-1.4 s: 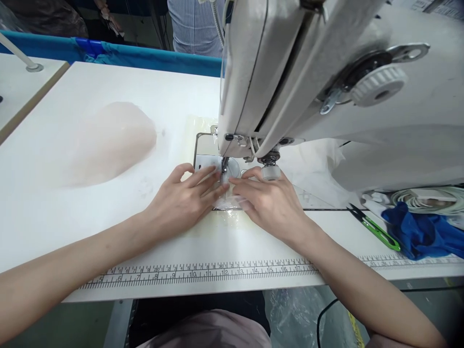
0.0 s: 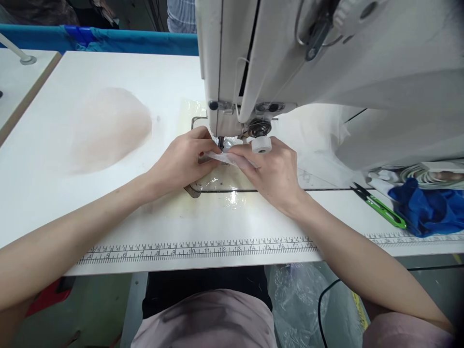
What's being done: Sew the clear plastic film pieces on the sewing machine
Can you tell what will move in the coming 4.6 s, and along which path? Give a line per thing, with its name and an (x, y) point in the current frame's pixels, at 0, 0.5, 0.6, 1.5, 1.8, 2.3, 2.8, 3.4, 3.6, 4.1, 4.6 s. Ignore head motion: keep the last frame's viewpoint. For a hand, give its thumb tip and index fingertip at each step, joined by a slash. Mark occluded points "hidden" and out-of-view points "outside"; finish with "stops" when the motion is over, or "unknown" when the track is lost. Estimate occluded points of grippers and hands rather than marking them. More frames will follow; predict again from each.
sheer translucent film piece: (223, 158) (224, 160) (225, 163) (221, 161) (220, 157) (218, 155) (218, 156) (218, 156) (215, 156) (219, 164) (220, 166)
left hand: (217, 159)/(219, 157) (222, 159)/(218, 166) (219, 164)/(219, 170) (211, 172)/(225, 163) (210, 168)/(223, 161) (209, 168)/(221, 162) (210, 162)/(221, 156) (214, 167)/(217, 151) (214, 170)/(205, 169) (215, 169)/(219, 160) (223, 183)/(224, 160)
right hand: (229, 152)/(236, 159) (226, 155)/(232, 157) (227, 164)/(230, 165) (235, 165)/(229, 170) (238, 162)/(226, 161) (226, 174)/(226, 162) (225, 171)/(225, 160) (228, 167)/(229, 161) (229, 166)/(231, 169) (232, 168)/(228, 171) (230, 166)/(226, 155)

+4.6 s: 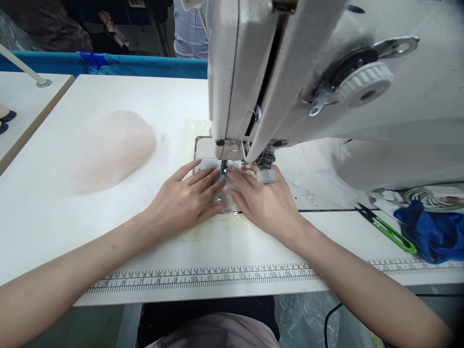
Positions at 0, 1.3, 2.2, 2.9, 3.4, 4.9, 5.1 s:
sheer translucent film piece: (223, 188) (224, 192) (222, 190) (222, 183) (223, 179) (220, 202) (220, 207)
left hand: (226, 205)/(227, 181) (214, 208)/(225, 196) (213, 203)/(223, 192) (219, 198)/(221, 180) (219, 194)/(223, 175) (216, 202)/(209, 208) (217, 206)/(216, 205)
right hand: (233, 187)/(229, 176) (237, 201)/(231, 203) (238, 193)/(227, 191) (231, 192)/(228, 185) (228, 188)/(227, 177) (229, 199)/(227, 201) (228, 200)/(226, 202)

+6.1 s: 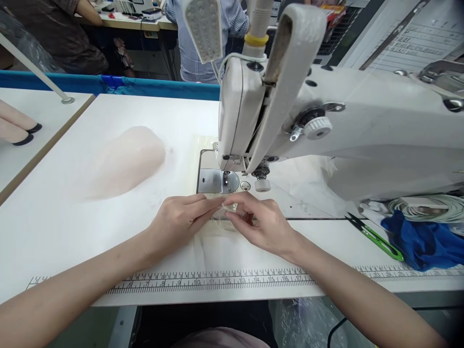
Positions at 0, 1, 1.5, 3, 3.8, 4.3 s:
sheer translucent film piece: (222, 217) (225, 227) (224, 226) (227, 202) stops
left hand: (216, 207)/(225, 200) (219, 216)/(222, 211) (218, 213)/(217, 216) (221, 206)/(228, 196) (223, 205)/(230, 193) (222, 201)/(227, 192)
right hand: (231, 214)/(224, 205) (235, 226)/(232, 223) (235, 224)/(232, 223) (232, 196)/(233, 187) (234, 192)/(235, 182) (234, 199)/(234, 192)

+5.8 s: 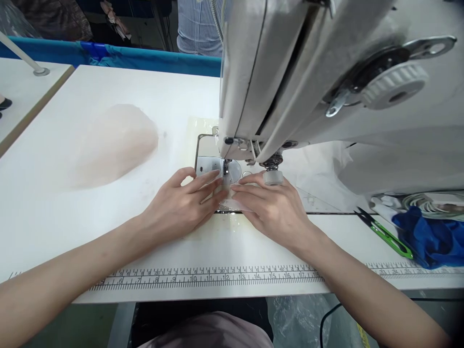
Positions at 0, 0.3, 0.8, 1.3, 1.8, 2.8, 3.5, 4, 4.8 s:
sheer translucent film piece: (227, 190) (228, 187) (226, 183) (226, 178) (226, 177) (215, 178) (228, 180) (228, 180) (224, 183)
left hand: (217, 199)/(230, 191) (216, 189)/(228, 181) (214, 199)/(226, 188) (216, 194)/(227, 183) (218, 188)/(228, 178) (200, 171)/(203, 160) (223, 204)/(229, 182) (224, 204)/(229, 182) (219, 202)/(228, 186)
right hand: (244, 195)/(238, 201) (242, 184)/(233, 185) (234, 196)/(230, 184) (234, 193)/(232, 179) (233, 189)/(231, 174) (254, 192)/(228, 189) (250, 188)/(233, 180) (252, 188)/(234, 180) (236, 197)/(228, 193)

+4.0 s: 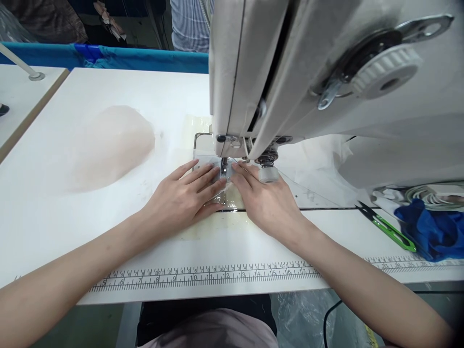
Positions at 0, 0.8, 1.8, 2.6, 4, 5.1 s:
sheer translucent film piece: (225, 178) (221, 181) (221, 179) (221, 173) (76, 175) (101, 150)
left hand: (222, 203)/(227, 180) (217, 201)/(225, 184) (217, 200)/(226, 186) (216, 197)/(224, 183) (20, 142)/(41, 151) (37, 151)/(53, 161)
right hand: (250, 185)/(232, 178) (234, 195)/(226, 192) (231, 195)/(225, 185) (244, 183)/(226, 179) (70, 164)/(100, 165) (135, 115)/(144, 118)

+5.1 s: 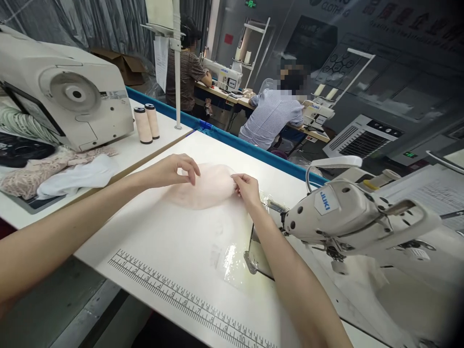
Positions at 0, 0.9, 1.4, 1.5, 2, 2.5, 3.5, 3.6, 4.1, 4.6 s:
sheer translucent film piece: (209, 186) (220, 188) (226, 193) stops
sheer translucent film piece: hidden hidden hidden hidden (360, 293) outside (290, 302) (286, 298) (290, 291) (292, 294)
left hand: (200, 179)/(198, 185) (203, 196)/(219, 183) (235, 245)/(255, 253) (264, 281)/(290, 293) (348, 287)/(352, 274) outside (298, 279)/(289, 276) (291, 273)/(286, 268) (291, 265)/(285, 268) (296, 269)/(289, 267)
right hand: (236, 175)/(235, 177) (247, 213)/(241, 200) (391, 319)/(370, 298) (388, 317)/(374, 306) (401, 319)/(376, 291) (387, 316)/(364, 297) (304, 282)/(302, 284) (302, 280)/(303, 284) (301, 277)/(299, 270) (300, 277)/(298, 272)

